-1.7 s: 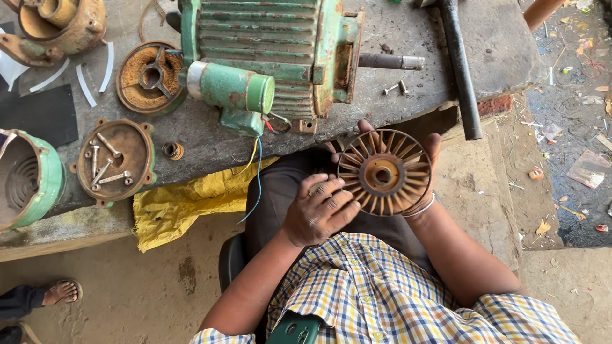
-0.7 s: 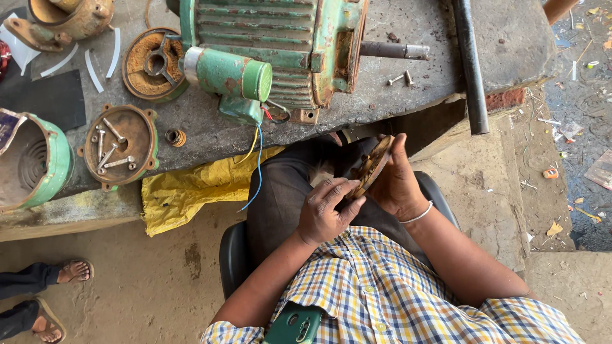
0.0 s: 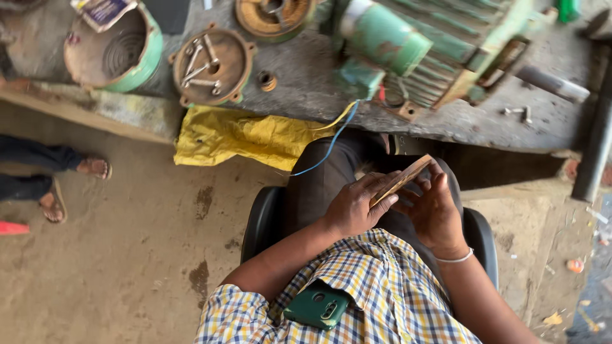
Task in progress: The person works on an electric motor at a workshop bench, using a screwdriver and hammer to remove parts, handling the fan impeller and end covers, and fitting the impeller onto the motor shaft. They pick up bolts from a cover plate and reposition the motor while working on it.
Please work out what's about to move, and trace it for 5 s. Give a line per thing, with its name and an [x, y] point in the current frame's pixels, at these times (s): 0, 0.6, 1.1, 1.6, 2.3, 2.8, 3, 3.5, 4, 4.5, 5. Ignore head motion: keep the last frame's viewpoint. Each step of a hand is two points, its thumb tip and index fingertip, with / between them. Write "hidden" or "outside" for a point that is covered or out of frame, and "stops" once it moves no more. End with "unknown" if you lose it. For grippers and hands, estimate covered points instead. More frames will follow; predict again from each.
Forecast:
rusty brass vaned impeller: [401, 181] [384, 182] [371, 170] [381, 173] [511, 169] [496, 157] [494, 157] [490, 151] [572, 178] [574, 146] [573, 142]
green-handled screwdriver: [568, 8] [568, 8] [568, 8] [566, 85] [563, 222] [545, 201] [582, 186] [564, 234] outside outside outside
left hand: [395, 199]/[400, 173] [379, 194]/[380, 186] [368, 180]/[373, 167] [377, 189]/[379, 166] [465, 186]/[520, 162] [458, 170]/[506, 145] [455, 171]/[503, 149] [458, 158]/[489, 131] [520, 173]/[530, 164] [531, 153]/[546, 140] [531, 149]/[545, 134]
right hand: [446, 177]/[423, 158] [454, 200]/[447, 184] outside [604, 87]/outside [551, 237]/[574, 212] [549, 225]/[565, 196] [579, 212]/[590, 179] [587, 234]/[576, 212] outside outside outside

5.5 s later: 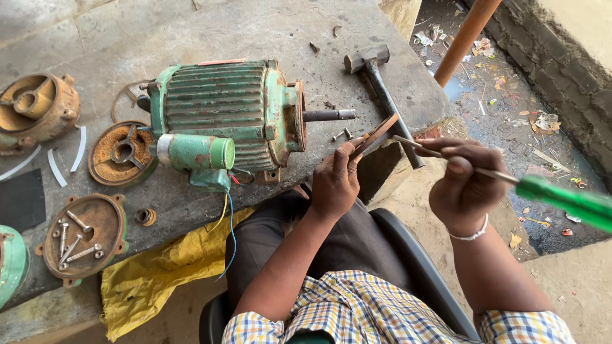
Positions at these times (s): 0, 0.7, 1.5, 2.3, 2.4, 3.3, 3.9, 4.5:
green-handled screwdriver: [511, 180] [491, 162] [490, 153] [485, 126] [479, 125] [469, 117] [495, 128] [473, 127]
left hand: [358, 154]/[355, 144] [358, 153]/[354, 142] [355, 153]/[351, 145] [352, 154]/[348, 145] [353, 153]/[349, 146] [350, 153]/[343, 147] [351, 154]/[339, 145] [364, 148]/[359, 138]
right hand: [447, 157]/[445, 148] [434, 143]/[433, 141] [422, 137]/[421, 136] [428, 118]/[423, 118] [420, 119]/[416, 123] [428, 120]/[421, 118] [404, 124]/[400, 127] [411, 127]/[407, 128]

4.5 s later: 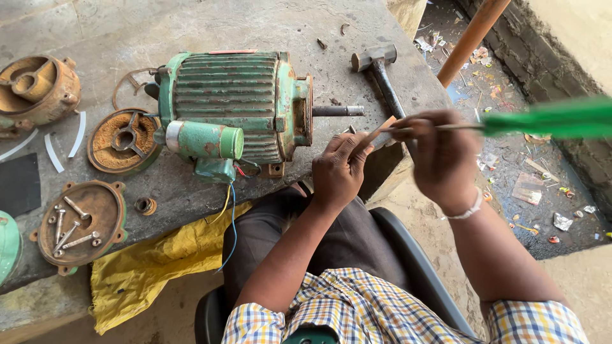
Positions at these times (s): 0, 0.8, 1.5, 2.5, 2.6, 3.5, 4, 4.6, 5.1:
green-handled screwdriver: [482, 126] [490, 156] [487, 152] [458, 133] [494, 140] [489, 157] [492, 161] [499, 150] [521, 113]
right hand: [420, 124]/[415, 125] [410, 140]/[405, 137] [409, 134]/[403, 129] [410, 132]/[406, 131] [420, 129]/[413, 127] [414, 140]/[410, 135] [405, 134]/[402, 131] [411, 128]/[406, 127] [443, 112]/[440, 113]

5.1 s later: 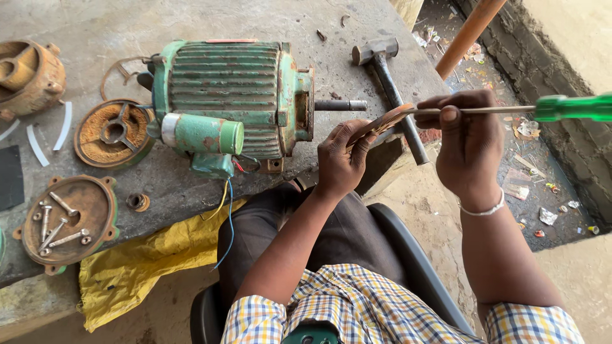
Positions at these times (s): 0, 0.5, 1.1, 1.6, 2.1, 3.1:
green-handled screwdriver: [528, 109] [471, 108] [491, 137] [478, 143] [482, 133] [516, 156]
left hand: [371, 134]/[367, 123] [384, 134]/[380, 121] [371, 135]/[368, 125] [368, 135]/[367, 125] [365, 136]/[362, 126] [378, 129]/[373, 120]
right hand: [449, 107]/[445, 108] [419, 116]/[418, 118] [422, 122]/[419, 122] [418, 130]/[413, 127] [416, 121]/[411, 117] [429, 126]/[425, 127]

